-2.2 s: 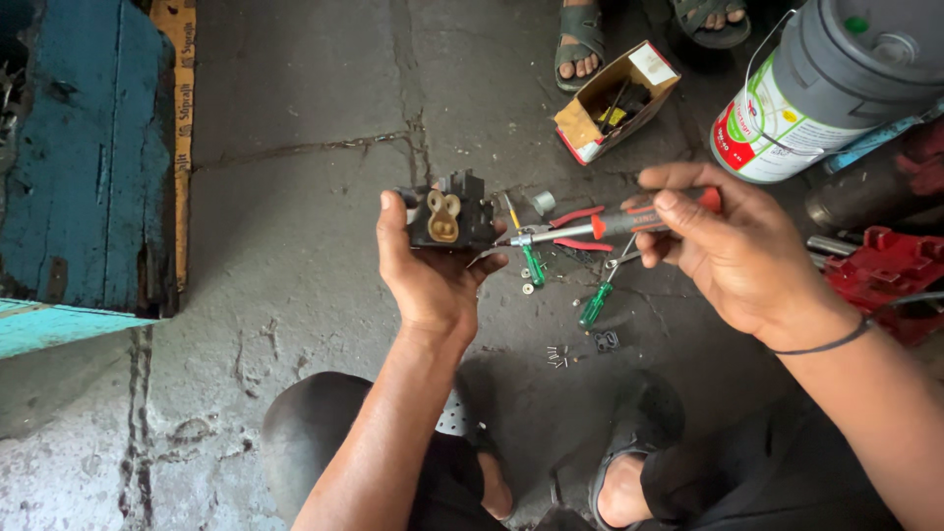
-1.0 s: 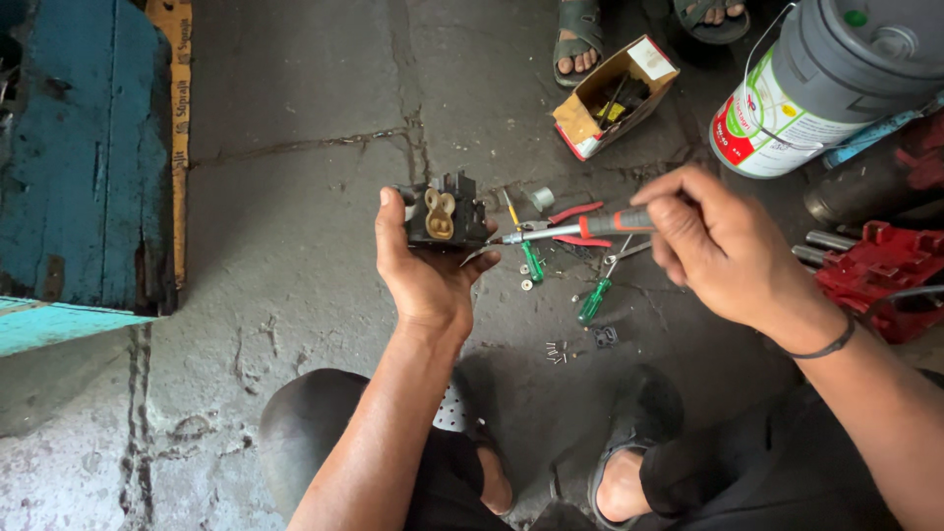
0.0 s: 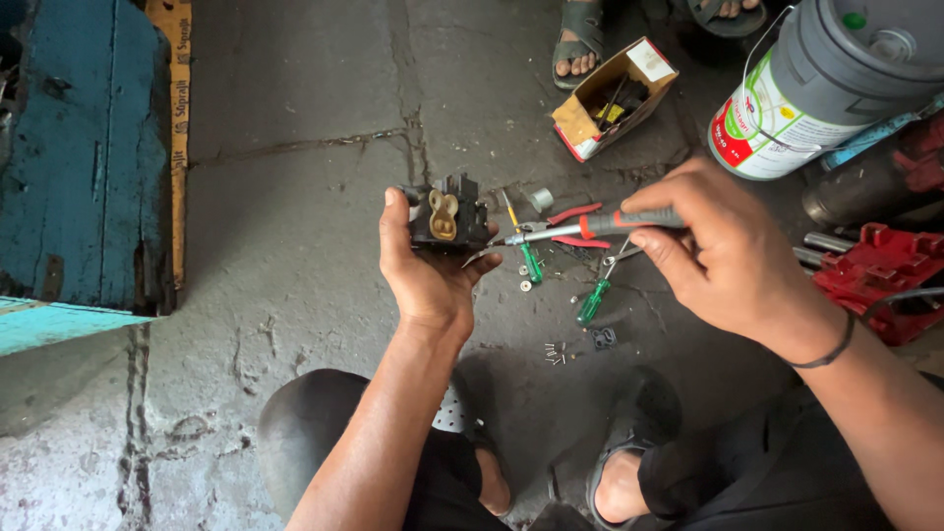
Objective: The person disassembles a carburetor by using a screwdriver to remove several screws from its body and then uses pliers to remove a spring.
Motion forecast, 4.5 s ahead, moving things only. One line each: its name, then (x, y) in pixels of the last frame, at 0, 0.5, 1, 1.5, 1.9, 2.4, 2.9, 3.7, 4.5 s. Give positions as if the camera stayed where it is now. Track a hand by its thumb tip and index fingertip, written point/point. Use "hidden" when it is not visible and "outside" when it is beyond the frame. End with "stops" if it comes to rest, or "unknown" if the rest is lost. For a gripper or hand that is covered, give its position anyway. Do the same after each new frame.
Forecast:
black carburetor body: (447, 215) (446, 214) (450, 214) (447, 214) (449, 215) (486, 225) (529, 248) (530, 245) (523, 244)
red and grey screwdriver: (599, 226) (597, 227) (605, 224) (610, 229) (612, 253) (615, 288) (611, 284) (605, 295) (604, 294)
left hand: (387, 195)/(453, 195) (388, 196)/(451, 196) (389, 198)/(458, 196) (384, 196)/(457, 194) (385, 196)/(462, 190) (423, 202)/(506, 197) (475, 219)/(543, 225) (476, 219)/(546, 232) (468, 217)/(538, 229)
right hand: (642, 234)/(643, 201) (650, 236)/(642, 207) (640, 232)/(642, 208) (650, 243)/(638, 222) (645, 270)/(615, 228) (569, 286)/(612, 295) (569, 289)/(583, 265) (572, 295)/(582, 269) (566, 293)/(593, 279)

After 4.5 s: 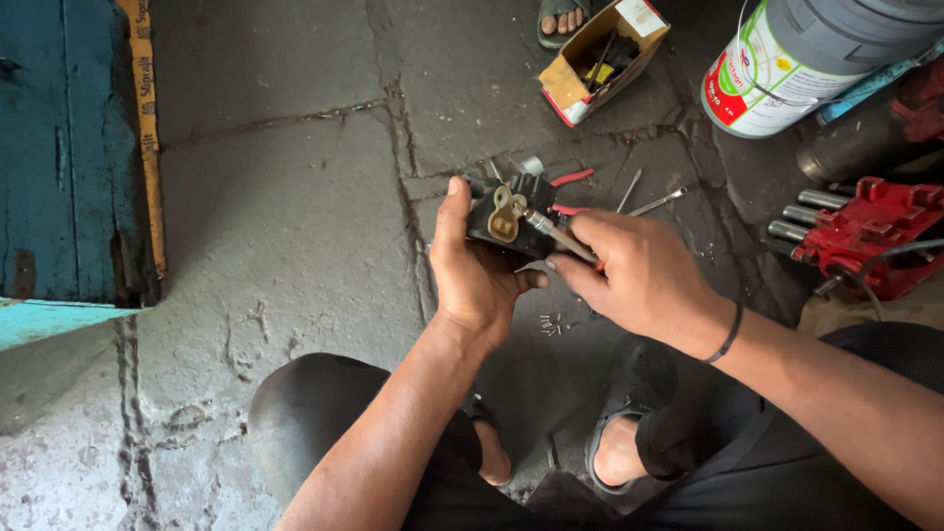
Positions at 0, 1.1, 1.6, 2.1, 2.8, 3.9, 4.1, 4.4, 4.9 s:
black carburetor body: (509, 212) (506, 217) (503, 220) (459, 202) (449, 198) (447, 195) (432, 174) stops
red and grey screwdriver: (596, 261) (570, 286) (549, 310) (588, 256) (572, 326) (638, 185) (607, 216) (612, 224) (604, 230)
small metal screw: hidden hidden (530, 273) (560, 277) hidden (560, 322) stops
left hand: (448, 186)/(525, 197) (443, 178)/(518, 187) (457, 168)/(528, 202) (396, 157)/(476, 179) (382, 162)/(472, 180) (375, 160)/(468, 166) (349, 154)/(451, 143) (349, 159)/(438, 125) (344, 167)/(436, 121)
right hand: (556, 263)/(583, 246) (557, 283)/(561, 273) (551, 293)/(549, 287) (559, 258)/(567, 250) (558, 334)/(563, 331) (636, 211)/(616, 166) (613, 241)/(582, 189) (601, 245)/(573, 193) (604, 249)/(567, 199)

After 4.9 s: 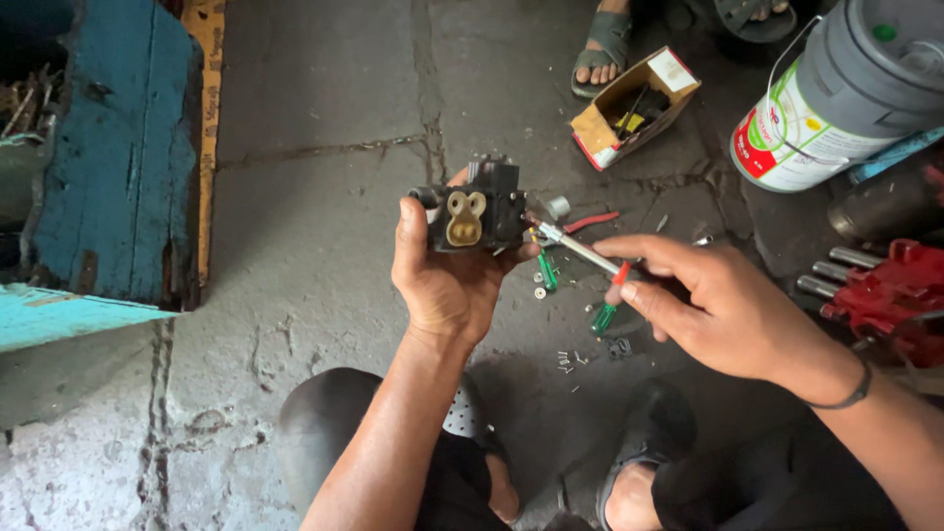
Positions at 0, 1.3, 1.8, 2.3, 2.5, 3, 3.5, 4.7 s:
black carburetor body: (472, 211) (482, 224) (502, 230) (488, 222) (492, 227) (482, 221) (478, 217) (473, 217)
red and grey screwdriver: (627, 276) (632, 308) (629, 293) (638, 290) (634, 293) (635, 286) (623, 286) (626, 252)
left hand: (398, 205)/(479, 168) (428, 232)/(489, 172) (512, 265)/(509, 183) (446, 233)/(488, 170) (471, 240)/(497, 175) (437, 223)/(481, 174) (440, 213)/(475, 171) (428, 212)/(471, 173)
right hand: (626, 294)/(594, 245) (632, 277)/(579, 310) (609, 306)/(590, 269) (654, 285)/(595, 264) (629, 304)/(585, 257) (659, 288)/(597, 272) (652, 298)/(605, 258) (646, 276)/(641, 255)

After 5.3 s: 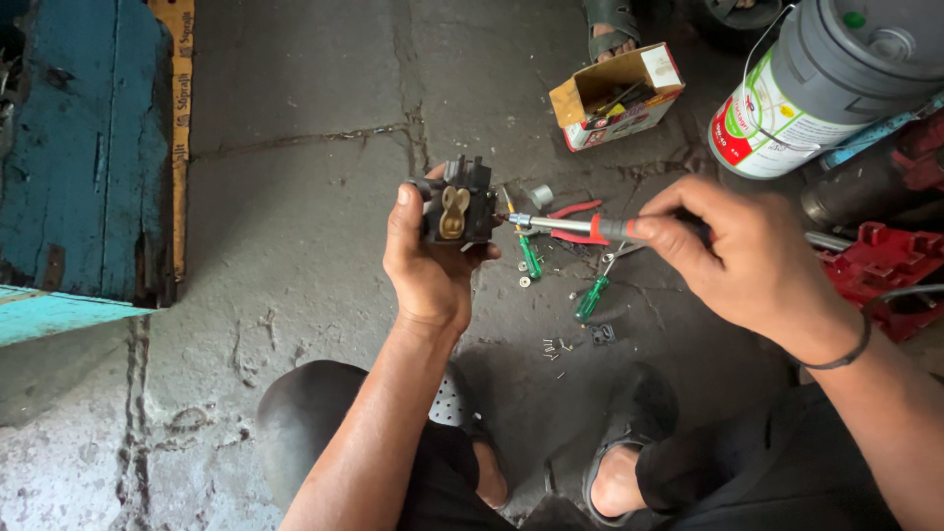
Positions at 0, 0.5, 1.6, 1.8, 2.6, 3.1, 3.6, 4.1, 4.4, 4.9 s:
red and grey screwdriver: (608, 229) (606, 213) stops
right hand: (645, 226)/(653, 212) (668, 213)/(657, 201) (655, 211)/(654, 188) (664, 227)/(670, 202) (656, 204)/(659, 180) (659, 206)/(651, 192) (657, 198)/(657, 185) (645, 212)/(661, 176) (653, 218)/(652, 198) (650, 209)/(655, 195)

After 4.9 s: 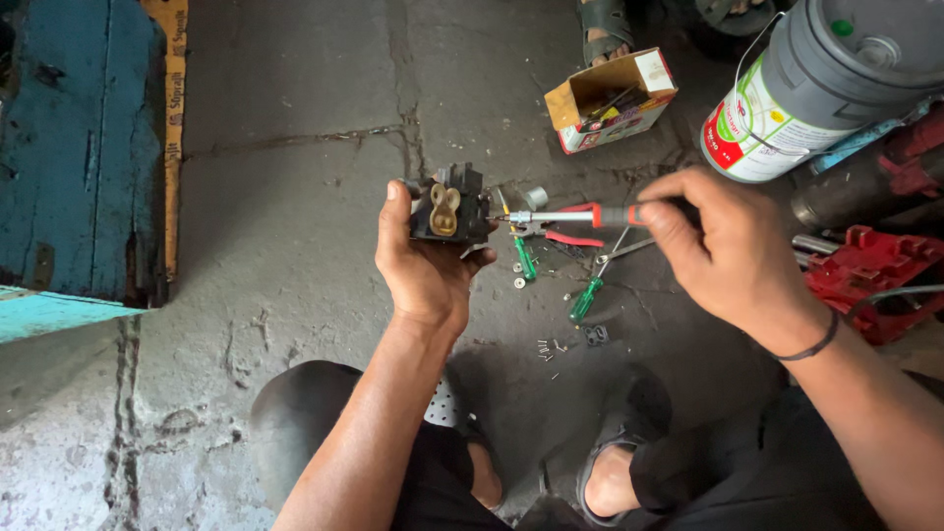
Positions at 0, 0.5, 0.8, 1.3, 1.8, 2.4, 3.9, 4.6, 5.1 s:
right hand: (644, 211)/(649, 197) (647, 210)/(651, 208) (638, 211)/(658, 183) (642, 224)/(664, 179) (648, 220)/(662, 184) (652, 203)/(641, 210) (660, 205)/(652, 201) (647, 227)/(666, 177) (638, 234)/(654, 174)

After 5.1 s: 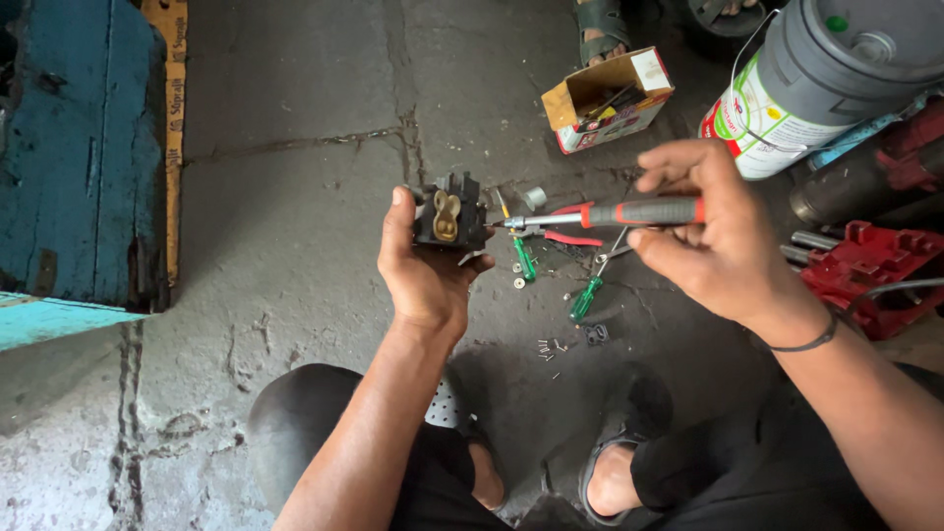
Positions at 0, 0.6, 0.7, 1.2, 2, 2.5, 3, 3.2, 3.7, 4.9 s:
black carburetor body: (448, 214) (451, 215) (446, 212) (443, 211) (455, 211) (448, 212) (508, 235) (510, 238) (440, 224) (463, 215)
red and grey screwdriver: (599, 215) (604, 225) (600, 224) (597, 224) (611, 249) (608, 246) (598, 257) (594, 259) (623, 241) (571, 348)
small metal screw: (494, 226) (496, 227) (492, 224) (488, 223) (501, 227) hidden hidden hidden (557, 250) hidden
left hand: (394, 195)/(453, 197) (398, 195)/(454, 199) (392, 194)/(445, 195) (385, 194)/(445, 194) (398, 196)/(452, 189) (384, 192)/(458, 189) (451, 207)/(508, 210) (457, 206)/(516, 212) (388, 187)/(444, 203) (411, 183)/(477, 199)
right hand: (632, 232)/(647, 172) (650, 210)/(642, 202) (651, 214)/(646, 202) (635, 228)/(636, 196) (614, 242)/(617, 223) (612, 266)/(605, 258) (555, 262)/(562, 247) (557, 260)/(564, 253) (574, 256)/(572, 255) (555, 352)/(561, 356)

